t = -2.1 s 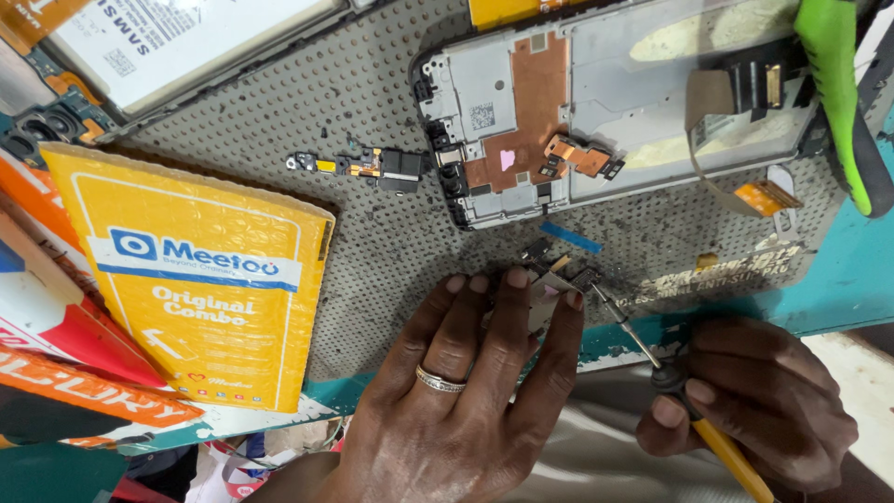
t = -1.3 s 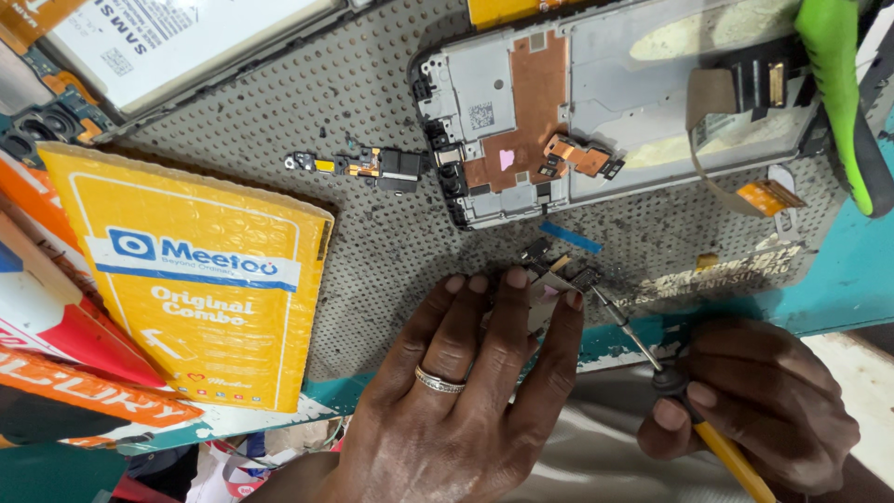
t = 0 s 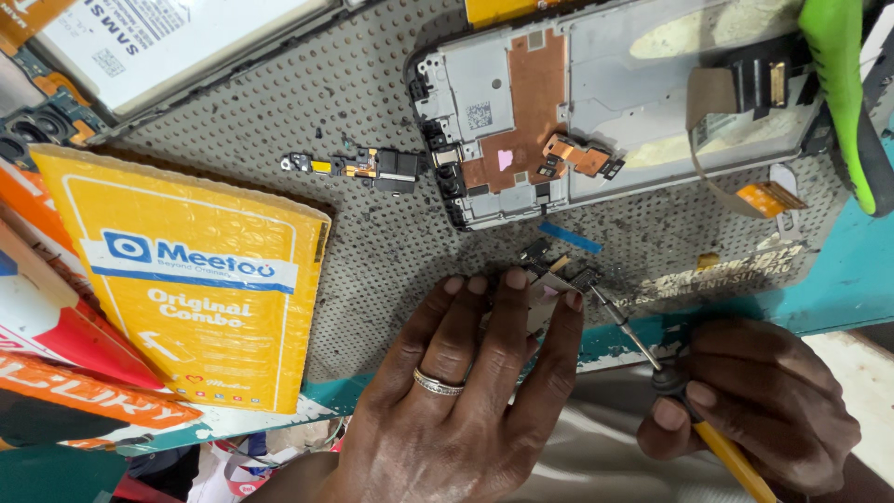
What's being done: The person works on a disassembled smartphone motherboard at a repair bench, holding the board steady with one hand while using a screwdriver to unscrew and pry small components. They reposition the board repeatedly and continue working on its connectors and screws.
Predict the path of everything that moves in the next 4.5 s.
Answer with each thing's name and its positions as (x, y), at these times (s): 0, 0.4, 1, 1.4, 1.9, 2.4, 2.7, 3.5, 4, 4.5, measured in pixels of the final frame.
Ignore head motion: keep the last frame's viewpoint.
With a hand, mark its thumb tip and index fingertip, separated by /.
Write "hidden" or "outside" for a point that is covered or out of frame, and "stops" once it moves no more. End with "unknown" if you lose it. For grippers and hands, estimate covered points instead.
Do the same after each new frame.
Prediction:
phone motherboard with metal shields: (548, 285) (547, 285) (547, 285) (544, 276) (502, 245) (655, 441) outside outside outside (640, 468)
yellow-handled soldering iron: (687, 407) (685, 405) (689, 405) (708, 376) (737, 322) outside outside outside outside outside
left hand: (538, 373)/(558, 295) (538, 375)/(557, 296) (535, 372)/(559, 295) (550, 343)/(512, 246) (519, 262)/(491, 188) (639, 457)/(614, 432) outside outside outside (596, 474)/(594, 436)
right hand: (668, 387)/(700, 381) (667, 386)/(692, 375) (666, 383)/(708, 377) (684, 353)/(744, 365) (687, 332)/(749, 305) outside outside outside/(867, 484) outside outside

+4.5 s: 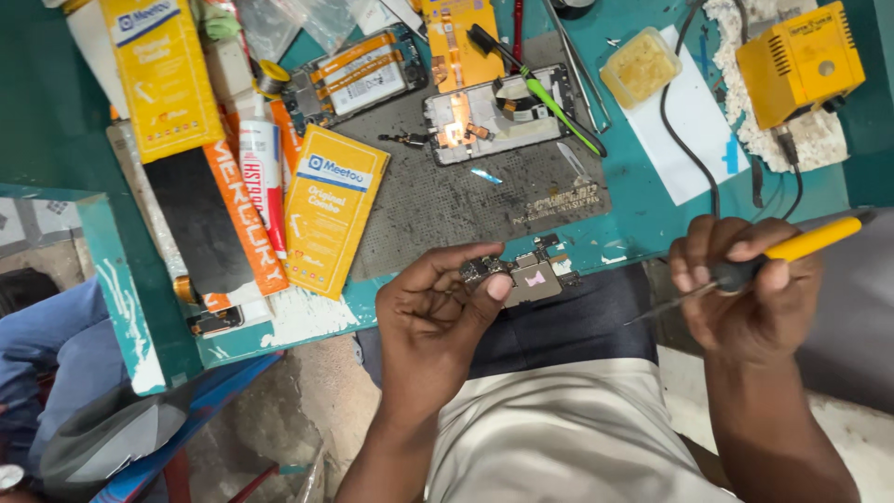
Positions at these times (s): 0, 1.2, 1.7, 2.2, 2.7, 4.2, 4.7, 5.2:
phone motherboard with metal shields: (524, 277) (539, 294) (540, 299) (540, 299) (542, 300) (547, 299) (538, 266) (544, 268)
yellow-handled soldering iron: (758, 261) (704, 262) (702, 256) (697, 253) (696, 252) (691, 250) (659, 229) (638, 221)
left hand: (502, 285)/(495, 249) (520, 306)/(516, 273) (521, 315)/(516, 283) (521, 316)/(516, 285) (524, 320)/(519, 290) (528, 319)/(523, 288) (523, 275)/(514, 246) (530, 274)/(521, 245)
right hand: (779, 278)/(736, 267) (701, 272)/(677, 263) (703, 272)/(673, 263) (701, 268)/(672, 259) (704, 263)/(672, 260) (702, 267)/(667, 261) (614, 283)/(653, 215) (637, 298)/(630, 201)

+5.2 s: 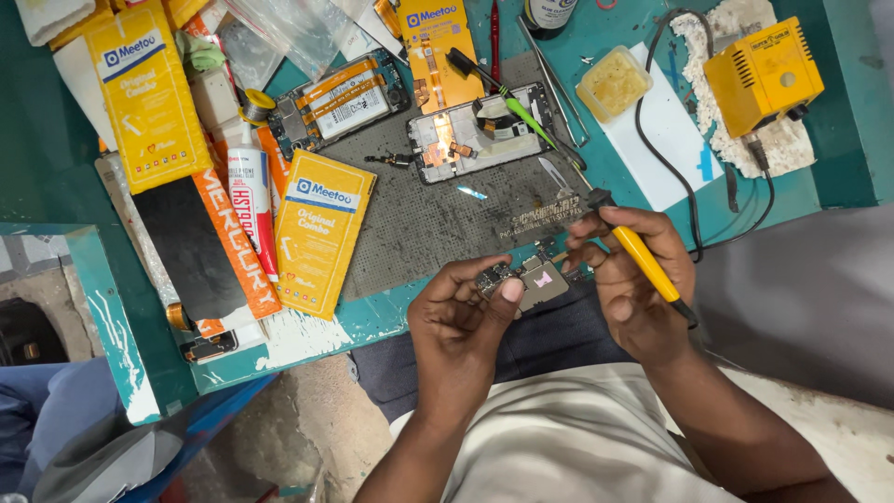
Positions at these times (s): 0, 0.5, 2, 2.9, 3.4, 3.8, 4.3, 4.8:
phone motherboard with metal shields: (531, 281) (488, 258) (447, 245) (453, 245) (462, 248) (473, 247) (468, 231) (452, 217)
yellow-handled soldering iron: (619, 232) (604, 224) (592, 201) (591, 197) (588, 195) (587, 191) (583, 194) (578, 200)
left hand: (518, 287)/(508, 260) (482, 255)/(471, 229) (488, 247)/(446, 219) (495, 250)/(451, 215) (503, 254)/(465, 221) (513, 261)/(472, 215) (476, 242)/(445, 214) (454, 235)/(423, 210)
right hand: (621, 307)/(610, 213) (590, 272)/(590, 204) (560, 221)/(576, 179) (557, 219)/(574, 178) (556, 217)/(572, 175) (555, 212)/(568, 172) (549, 215)/(562, 174) (539, 222)/(561, 180)

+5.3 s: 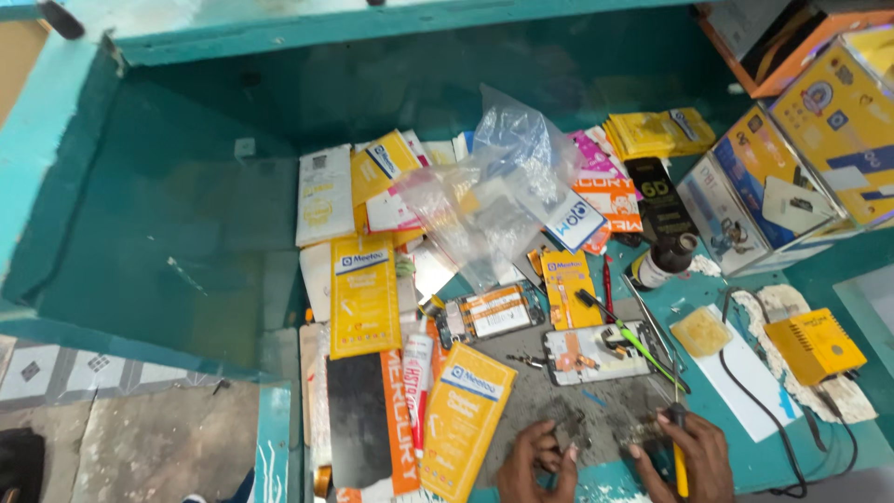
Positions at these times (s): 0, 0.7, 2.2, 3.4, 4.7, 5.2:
phone motherboard with metal shields: (567, 426) (588, 435) outside outside (593, 482) (595, 493)
yellow-handled soldering iron: (677, 442) (692, 435) outside outside outside outside
left hand: (572, 448)/(548, 421) (590, 444)/(569, 419) outside/(618, 494) outside outside/(603, 484) outside/(604, 495)
right hand: (636, 448)/(662, 417) (637, 438)/(667, 403) outside outside outside outside

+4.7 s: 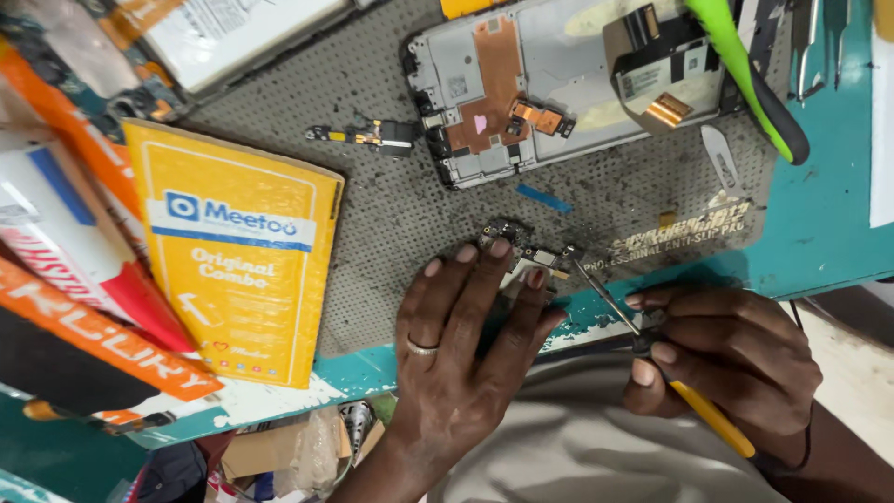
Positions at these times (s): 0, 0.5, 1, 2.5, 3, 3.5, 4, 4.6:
right hand: (633, 353)/(666, 349) (633, 364)/(666, 357) (638, 367)/(667, 362) (640, 366)/(667, 361) (637, 368)/(668, 361) (642, 366)/(672, 363) stops

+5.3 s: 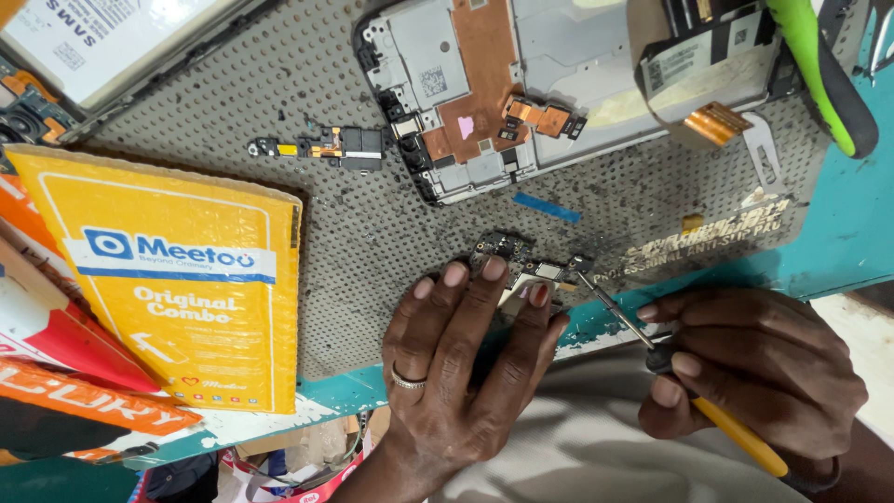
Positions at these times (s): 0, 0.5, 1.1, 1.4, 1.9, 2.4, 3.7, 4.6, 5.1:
phone motherboard with metal shields: (525, 274) (525, 272) (525, 272) (524, 270) (514, 259) (497, 223) hidden hidden (457, 196)
yellow-handled soldering iron: (680, 384) (681, 385) (681, 383) (683, 382) (730, 386) (829, 281) (815, 210) (797, 208) (829, 194)
left hand: (557, 318)/(538, 291) (558, 317)/(538, 292) (558, 316)/(538, 291) (556, 315)/(536, 290) (551, 304)/(530, 281) (573, 294)/(557, 254) (641, 130)/(600, 142) (618, 224)/(659, 196) (508, 258)/(506, 258)
right hand: (652, 364)/(687, 357) (655, 365)/(685, 354) (662, 361)/(693, 354) (660, 357)/(693, 353) (703, 361)/(744, 349) (826, 252)/(849, 233) (817, 171)/(832, 165) (796, 170)/(819, 162) (841, 159)/(859, 153)

